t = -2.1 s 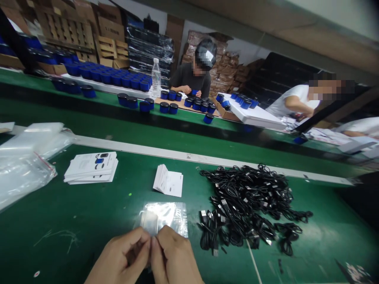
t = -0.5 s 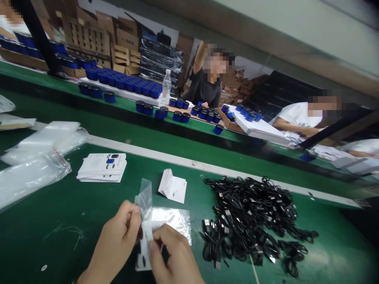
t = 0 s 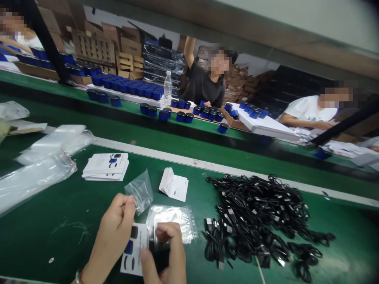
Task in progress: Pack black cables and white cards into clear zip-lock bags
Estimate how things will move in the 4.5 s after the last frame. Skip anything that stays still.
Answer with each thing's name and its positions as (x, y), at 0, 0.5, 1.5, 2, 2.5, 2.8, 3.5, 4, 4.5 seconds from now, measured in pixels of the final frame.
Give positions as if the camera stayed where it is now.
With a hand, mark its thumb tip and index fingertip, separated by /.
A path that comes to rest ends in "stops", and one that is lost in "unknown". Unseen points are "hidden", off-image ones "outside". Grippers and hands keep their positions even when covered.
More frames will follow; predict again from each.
clear zip-lock bag: (140, 192) (131, 188) (147, 212) (146, 216) (146, 220) (141, 219) (150, 225) (156, 244) (164, 260)
white folded instruction card: (134, 249) (143, 227) (155, 221) (149, 220) (145, 219) (141, 218) (146, 221) (151, 252) (163, 267)
coiled black USB cable: hidden hidden hidden hidden (212, 219) (169, 240) (158, 235) (147, 250) (155, 267)
left hand: (133, 198)/(130, 212) (123, 198)/(122, 211) (151, 240)/(152, 239) unknown
right hand: (145, 249)/(153, 232) (134, 235)/(135, 237) (162, 241)/(159, 257) (194, 235)/(184, 221) (207, 220)/(203, 215) (178, 250)/(170, 242) (171, 243)/(165, 247) (166, 257)/(167, 258) (179, 244)/(179, 253)

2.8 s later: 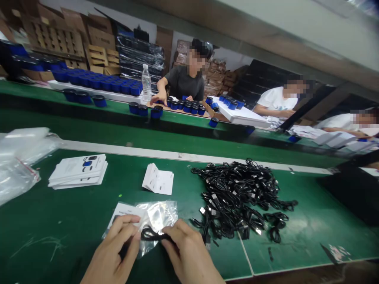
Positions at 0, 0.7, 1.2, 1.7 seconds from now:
clear zip-lock bag: (124, 221) (133, 224) (141, 242) (149, 254)
white folded instruction card: (124, 219) (129, 221) (136, 251) (148, 262)
coiled black USB cable: (155, 235) (142, 233) (131, 249) (139, 264)
left hand: (139, 233)/(142, 233) (142, 246)/(147, 251) (148, 257)/(148, 232) (146, 234)/(146, 241)
right hand: (165, 243)/(157, 237) (156, 237)/(150, 243) (151, 252)/(152, 252) (164, 236)/(164, 245)

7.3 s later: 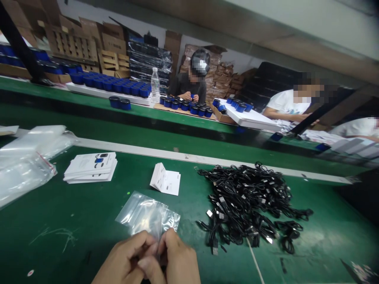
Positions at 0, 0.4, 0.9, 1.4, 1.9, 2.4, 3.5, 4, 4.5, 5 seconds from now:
clear zip-lock bag: (152, 223) (147, 227) (138, 217) (136, 218) (137, 216) (123, 195) (137, 211) (134, 210) (132, 209) (130, 209)
white folded instruction card: hidden hidden hidden hidden (168, 179) (128, 258) (150, 223) (144, 218) (137, 212) (130, 207)
coiled black USB cable: hidden hidden hidden hidden hidden hidden hidden hidden (192, 229) (154, 250)
right hand: (146, 252)/(158, 254) (156, 244)/(151, 257) (157, 176)/(164, 183) (156, 176)/(168, 167) (165, 175)/(165, 177) (141, 258)/(134, 251) (158, 241)/(152, 253) (176, 231)/(176, 238) (202, 232)/(197, 227) (153, 254)/(146, 240)

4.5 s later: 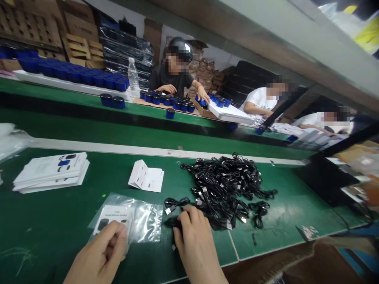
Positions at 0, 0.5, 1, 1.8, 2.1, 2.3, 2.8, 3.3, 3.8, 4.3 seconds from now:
clear zip-lock bag: (106, 213) (103, 213) (119, 209) (116, 215) (119, 214) (121, 214) (117, 223) (128, 238) (117, 249) (119, 252)
white folded instruction card: (111, 216) (103, 211) (124, 202) (116, 212) (117, 211) (118, 212) (113, 219) (121, 240) (112, 257) (116, 260)
coiled black USB cable: (174, 223) (133, 251) (139, 238) (138, 228) (139, 228) (136, 229) (126, 234) (121, 238) (113, 251) (114, 258)
right hand: (184, 224)/(179, 220) (132, 256)/(124, 243) (149, 234)/(138, 244) (151, 235)/(138, 221) (149, 240)/(139, 223) (150, 239)/(139, 230) (145, 240)/(130, 261) (140, 233)/(136, 243) (138, 240)/(138, 242) (145, 231)/(144, 244)

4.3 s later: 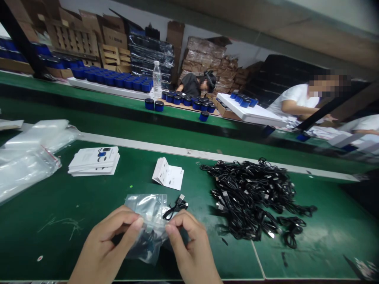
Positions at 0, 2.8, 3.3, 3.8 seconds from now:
clear zip-lock bag: hidden (171, 257) (148, 233) (142, 226)
left hand: (144, 221)/(141, 233) (143, 271)/(151, 234) unknown
right hand: (169, 225)/(168, 236) (189, 254)/(180, 233) (162, 245)/(165, 256) (136, 253)/(149, 263)

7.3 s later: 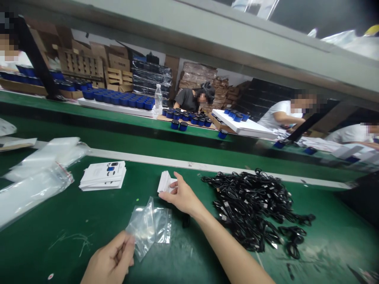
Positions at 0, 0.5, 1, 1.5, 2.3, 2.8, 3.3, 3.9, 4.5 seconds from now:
clear zip-lock bag: hidden (132, 196) (137, 194) (152, 206) (148, 217) (143, 224) (142, 228) (144, 225) (143, 223)
white folded instruction card: (172, 185) (150, 224) (154, 237) (172, 253) (166, 239) (150, 229) (141, 225) (144, 224) (142, 222)
coiled black USB cable: (185, 220) (185, 220) (185, 220) (185, 220) (185, 220) (185, 220) (185, 220) (189, 215) (169, 234)
right hand: (160, 195)/(173, 173) (163, 240)/(150, 246) (148, 248)/(141, 258) (172, 249)/(163, 242) (173, 255)/(166, 257) (163, 251)/(153, 266) (177, 241)/(164, 224) (190, 224)/(185, 223) (164, 265)/(154, 239)

